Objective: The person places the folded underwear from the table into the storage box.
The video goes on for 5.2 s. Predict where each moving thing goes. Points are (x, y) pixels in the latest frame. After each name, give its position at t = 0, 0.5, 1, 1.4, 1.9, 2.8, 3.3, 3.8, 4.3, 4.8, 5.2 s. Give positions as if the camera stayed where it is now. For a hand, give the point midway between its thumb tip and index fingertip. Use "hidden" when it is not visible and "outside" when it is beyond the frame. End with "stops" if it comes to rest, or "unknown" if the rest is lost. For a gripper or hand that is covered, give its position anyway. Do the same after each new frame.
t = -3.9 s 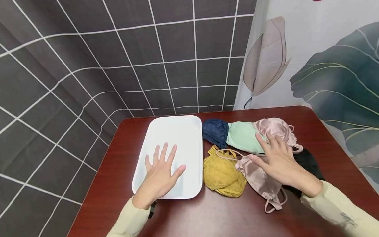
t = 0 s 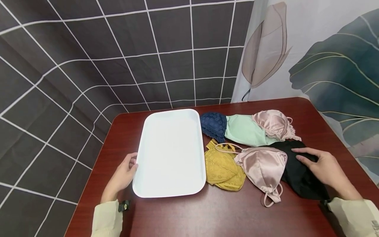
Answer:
black folded underwear: (301, 169) (305, 150) (273, 127) (219, 130) (178, 139) (169, 175) (171, 171) (175, 171) stops
right hand: (300, 153) (319, 139) (290, 119) (235, 122) (194, 136) (176, 172) (183, 174) (210, 155) (235, 149) (263, 152) (280, 156)

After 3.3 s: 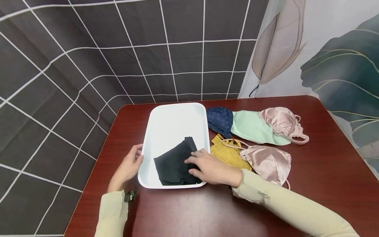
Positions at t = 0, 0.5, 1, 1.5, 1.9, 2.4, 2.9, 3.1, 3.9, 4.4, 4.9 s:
pink satin bra with thin straps: (269, 163) (269, 163) (269, 163) (269, 163) (269, 163) (269, 163) (281, 167) (282, 167) (285, 168) (290, 168) (307, 162)
right hand: (190, 168) (218, 150) (243, 145) (271, 149) (288, 154) (288, 157) (284, 158) (285, 159) (283, 160) (287, 165) (292, 158)

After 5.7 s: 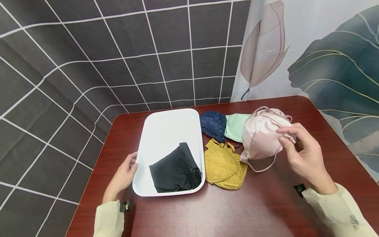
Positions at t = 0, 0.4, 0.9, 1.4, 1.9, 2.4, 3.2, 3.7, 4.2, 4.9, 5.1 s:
pink satin bra with thin straps: (264, 135) (254, 125) (243, 112) (217, 99) (165, 102) (148, 150) (164, 167) (164, 172) stops
right hand: (282, 134) (275, 125) (270, 111) (254, 101) (211, 102) (179, 148) (185, 161) (191, 176) (202, 165) (220, 148) (225, 147)

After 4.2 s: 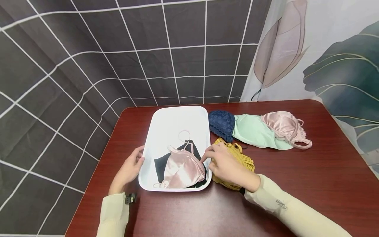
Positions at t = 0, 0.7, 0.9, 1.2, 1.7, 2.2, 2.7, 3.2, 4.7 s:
mustard yellow lace bra: (236, 159) (236, 159) (236, 159) (236, 159) (231, 166) (228, 169) (228, 165) (229, 155) (181, 159)
right hand: (210, 164) (229, 148) (234, 147) (238, 150) (239, 157) (232, 160) (233, 159) (239, 155) (189, 161)

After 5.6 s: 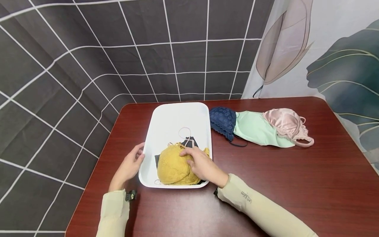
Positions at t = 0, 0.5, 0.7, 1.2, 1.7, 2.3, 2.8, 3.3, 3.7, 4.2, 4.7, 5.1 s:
pink satin bra with lace trim: (286, 124) (286, 124) (286, 124) (286, 124) (286, 124) (286, 124) (283, 122) (283, 121) (285, 120) (292, 109) (294, 87) (274, 78)
right hand: (186, 160) (193, 155) (204, 147) (244, 130) (277, 117) (301, 111) (297, 114) (295, 117) (298, 114) (307, 101) (308, 81) (288, 76)

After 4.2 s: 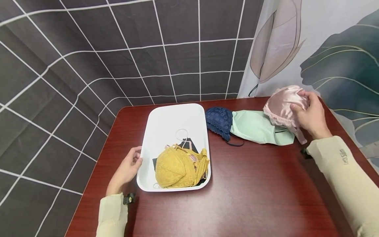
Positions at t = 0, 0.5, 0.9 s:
pink satin bra with lace trim: (285, 107) (282, 85) (260, 76)
right hand: (301, 98) (300, 79) (280, 74)

